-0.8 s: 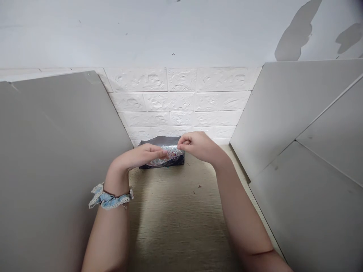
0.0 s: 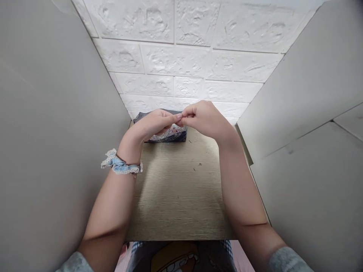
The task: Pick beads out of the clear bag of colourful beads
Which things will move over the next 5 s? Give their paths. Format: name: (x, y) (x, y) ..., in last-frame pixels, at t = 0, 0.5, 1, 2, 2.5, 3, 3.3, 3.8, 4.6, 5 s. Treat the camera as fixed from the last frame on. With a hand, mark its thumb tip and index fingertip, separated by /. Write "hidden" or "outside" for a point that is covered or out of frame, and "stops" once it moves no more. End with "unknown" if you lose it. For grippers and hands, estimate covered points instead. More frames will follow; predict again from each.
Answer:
clear bag of colourful beads: (164, 131) (165, 126) (177, 131) stops
thin clear beading string: (180, 117) hidden hidden (162, 116) (160, 109) (159, 108) (168, 107) (169, 110) (167, 121) (176, 114)
left hand: (183, 116)/(177, 131) (165, 114)/(161, 124) (155, 110)/(155, 116) (165, 105)/(159, 112) (161, 102)/(155, 110) (160, 100)/(157, 109) (168, 102)/(166, 110) (170, 104)/(169, 111) (169, 123)/(170, 122) (177, 116)/(175, 122)
right hand: (181, 120)/(183, 128) (182, 137)/(179, 134) (204, 135)/(205, 135) (172, 165)/(168, 167) (174, 166)/(168, 167) (173, 160)/(173, 162) (193, 129)/(191, 130) (180, 135)/(178, 137) (180, 130)/(178, 131) (181, 113)/(180, 113)

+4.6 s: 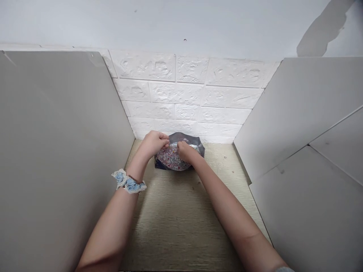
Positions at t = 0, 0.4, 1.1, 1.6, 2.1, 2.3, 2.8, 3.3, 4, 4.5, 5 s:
thin clear beading string: (169, 141) (177, 136) (180, 134) (178, 134) (178, 135) (178, 135) (177, 136) (178, 136) (178, 137) (183, 137) (187, 141)
small bead: hidden (183, 133) (182, 133) (181, 134) (180, 135) (180, 135) (180, 135) (180, 135) (179, 137) (183, 138) (189, 140)
left hand: (171, 143)/(172, 142) (178, 138)/(177, 143) (184, 134)/(179, 143) (180, 134)/(175, 142) (180, 135)/(175, 142) (180, 135)/(175, 143) (179, 136)/(175, 143) (180, 137)/(174, 143) (180, 138)/(176, 145) (186, 135)/(184, 146) (177, 145)/(174, 155)
right hand: (181, 149)/(179, 150) (182, 135)/(181, 134) (183, 135)/(182, 132) (181, 135)/(180, 132) (180, 136)/(179, 133) (180, 136)/(178, 134) (180, 136)/(179, 134) (181, 136)/(179, 134) (180, 139)/(177, 137) (184, 140)/(186, 147) (269, 99)/(255, 113)

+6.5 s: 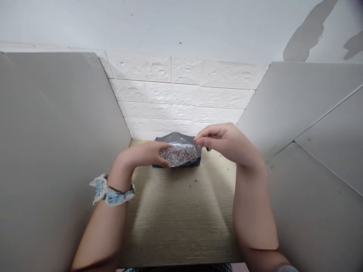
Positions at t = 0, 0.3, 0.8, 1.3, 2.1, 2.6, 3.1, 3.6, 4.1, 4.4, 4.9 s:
thin clear beading string: (183, 141) (182, 137) (176, 136) (182, 139) (181, 139) (180, 139) (178, 138) stops
right hand: (198, 140)/(197, 144) (181, 141)/(183, 148) (176, 142)/(175, 146) (180, 154)/(178, 157) (178, 153)/(177, 156) (177, 153)/(177, 156) (177, 146)/(177, 149) (181, 135)/(181, 135) (180, 135)/(180, 135) stops

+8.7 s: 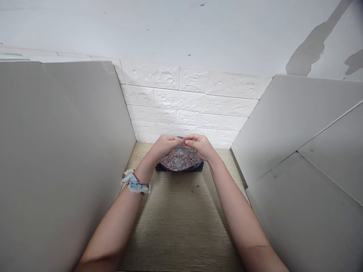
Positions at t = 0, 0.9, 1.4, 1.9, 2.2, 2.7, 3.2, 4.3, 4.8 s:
left hand: (185, 141)/(180, 148) (184, 141)/(182, 146) (184, 140)/(177, 147) (184, 139)/(178, 147) (185, 139)/(180, 146) (184, 138)/(179, 146) (184, 132)/(184, 139) (182, 133)/(185, 137) (184, 135)/(186, 138)
right hand: (185, 143)/(184, 139) (184, 143)/(180, 138) (184, 142)/(181, 137) (184, 142)/(181, 137) (183, 142)/(179, 138) (184, 141)/(184, 140) (187, 137)/(184, 139) (181, 157)/(180, 160) (179, 159)/(178, 161)

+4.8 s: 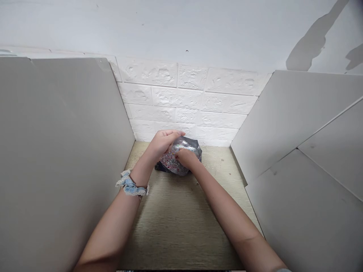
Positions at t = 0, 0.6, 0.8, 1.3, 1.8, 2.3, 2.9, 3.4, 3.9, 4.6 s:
left hand: (182, 133)/(185, 136) (181, 136)/(184, 141) (183, 139)/(184, 146) (182, 140)/(182, 147) (181, 141)/(182, 147) (182, 141)/(178, 148) (182, 142)/(177, 148) (182, 138)/(182, 146) (180, 133)/(188, 143) (186, 137)/(188, 144)
right hand: (178, 157)/(177, 160) (188, 136)/(187, 137) (189, 136)/(187, 134) (188, 136)/(185, 134) (185, 138)/(183, 136) (185, 138)/(182, 137) (183, 142)/(180, 140) (186, 136)/(187, 143) (187, 132)/(189, 139) (178, 158)/(174, 160)

